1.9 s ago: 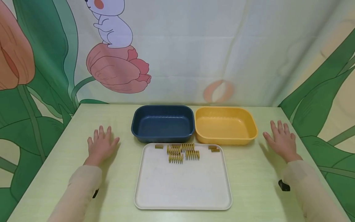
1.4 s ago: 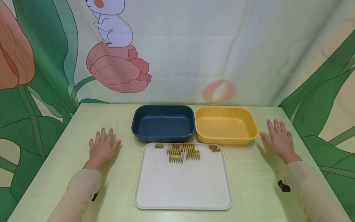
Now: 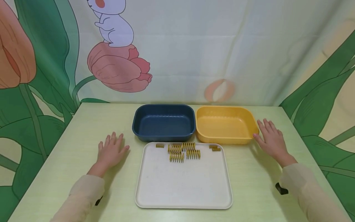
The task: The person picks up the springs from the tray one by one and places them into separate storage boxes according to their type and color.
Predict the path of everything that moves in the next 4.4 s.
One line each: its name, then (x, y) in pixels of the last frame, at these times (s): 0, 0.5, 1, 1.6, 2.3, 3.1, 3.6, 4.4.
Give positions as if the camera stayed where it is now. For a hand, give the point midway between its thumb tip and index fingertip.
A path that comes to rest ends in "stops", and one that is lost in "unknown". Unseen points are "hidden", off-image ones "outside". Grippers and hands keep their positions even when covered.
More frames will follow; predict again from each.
left hand: (128, 137) (131, 138) (134, 140) (137, 142) (140, 146) (142, 149) (143, 150) (143, 152)

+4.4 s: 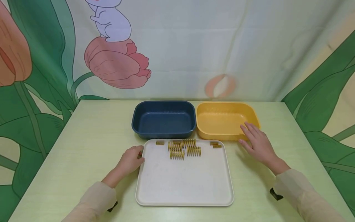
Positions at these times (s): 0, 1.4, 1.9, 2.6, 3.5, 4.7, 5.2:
right hand: (230, 131) (224, 134) (223, 135) (221, 137) (218, 140) (213, 143) (212, 144)

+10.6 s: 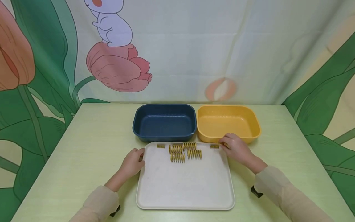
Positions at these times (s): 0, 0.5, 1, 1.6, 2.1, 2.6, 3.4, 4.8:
small thin gold spring: (220, 144) (221, 141) (222, 138) (222, 135) (222, 133) (221, 132) (220, 129) (221, 126)
right hand: (212, 141) (212, 139) (212, 137) (213, 134) (212, 132) (212, 131) (211, 128) (212, 125)

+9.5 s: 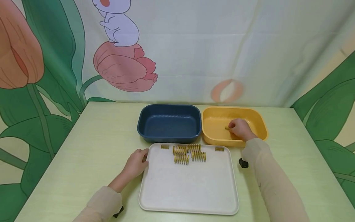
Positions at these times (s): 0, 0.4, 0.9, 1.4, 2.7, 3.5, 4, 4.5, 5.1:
small thin gold spring: (229, 129) (229, 128) (229, 125) hidden hidden hidden hidden (235, 121) (235, 121)

